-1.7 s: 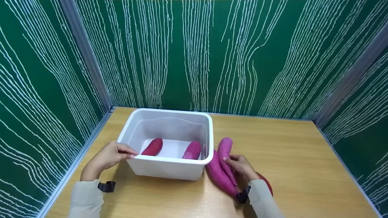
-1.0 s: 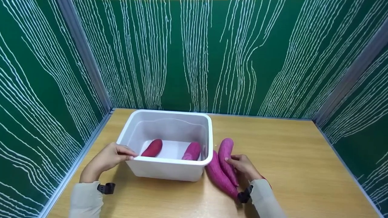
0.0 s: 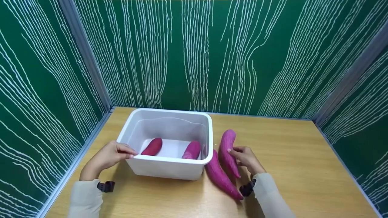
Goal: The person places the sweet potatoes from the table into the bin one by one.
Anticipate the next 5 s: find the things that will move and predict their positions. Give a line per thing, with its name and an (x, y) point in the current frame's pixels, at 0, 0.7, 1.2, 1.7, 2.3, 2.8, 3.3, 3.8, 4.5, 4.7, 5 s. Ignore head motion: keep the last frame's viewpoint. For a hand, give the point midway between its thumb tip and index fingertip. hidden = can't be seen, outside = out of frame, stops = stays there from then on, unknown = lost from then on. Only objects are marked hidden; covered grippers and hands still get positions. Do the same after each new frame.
long light purple sweet potato: (227, 152) (227, 144) (227, 138) (225, 133) (223, 127) (219, 122) (212, 119) (204, 117) (193, 116) (191, 116) (188, 117)
right hand: (237, 148) (237, 141) (237, 134) (235, 129) (233, 124) (227, 119) (220, 116) (212, 114) (202, 114) (200, 114) (197, 115)

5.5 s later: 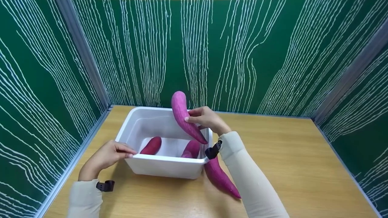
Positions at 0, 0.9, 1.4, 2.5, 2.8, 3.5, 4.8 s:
long light purple sweet potato: (184, 119) (184, 122) (174, 146) stops
right hand: (192, 117) (193, 118) (197, 120) (219, 119) (226, 127) (229, 146) (225, 166)

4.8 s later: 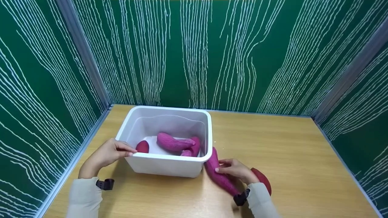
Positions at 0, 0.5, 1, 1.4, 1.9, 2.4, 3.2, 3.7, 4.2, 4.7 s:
long magenta sweet potato: (218, 174) (218, 174) (218, 174) (218, 174) (218, 175) (219, 174) (220, 170) (222, 164) (223, 157) (224, 150)
right hand: (225, 165) (225, 166) (224, 167) (225, 167) (224, 167) (223, 167) (226, 161) (227, 155) (229, 148) (230, 142)

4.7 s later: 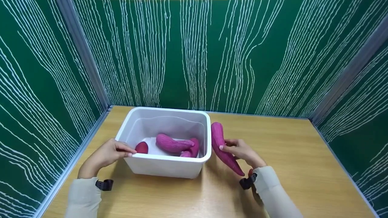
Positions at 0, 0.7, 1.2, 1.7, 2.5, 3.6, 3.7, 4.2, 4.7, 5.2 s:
long magenta sweet potato: (222, 151) (223, 142) (222, 135) (219, 128) (206, 123) (188, 121) (186, 122) (184, 122) (167, 152) (167, 152)
right hand: (228, 144) (230, 134) (229, 128) (225, 122) (211, 118) (193, 116) (192, 116) (190, 118) (192, 119) (193, 120)

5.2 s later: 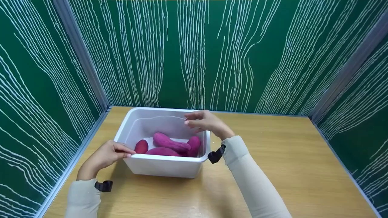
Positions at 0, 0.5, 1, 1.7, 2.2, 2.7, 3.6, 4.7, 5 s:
right hand: (192, 119) (198, 119) (208, 120) (225, 127) (239, 136) (251, 148) (266, 171) (259, 174) (258, 174)

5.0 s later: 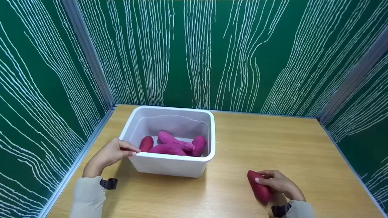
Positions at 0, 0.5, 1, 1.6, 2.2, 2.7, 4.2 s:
short dark red sweet potato: (259, 186) (259, 186) (256, 184) (251, 173) (246, 158) (241, 148) (223, 128)
right hand: (264, 176) (264, 176) (261, 174) (255, 163) (250, 149) (246, 140) (227, 119)

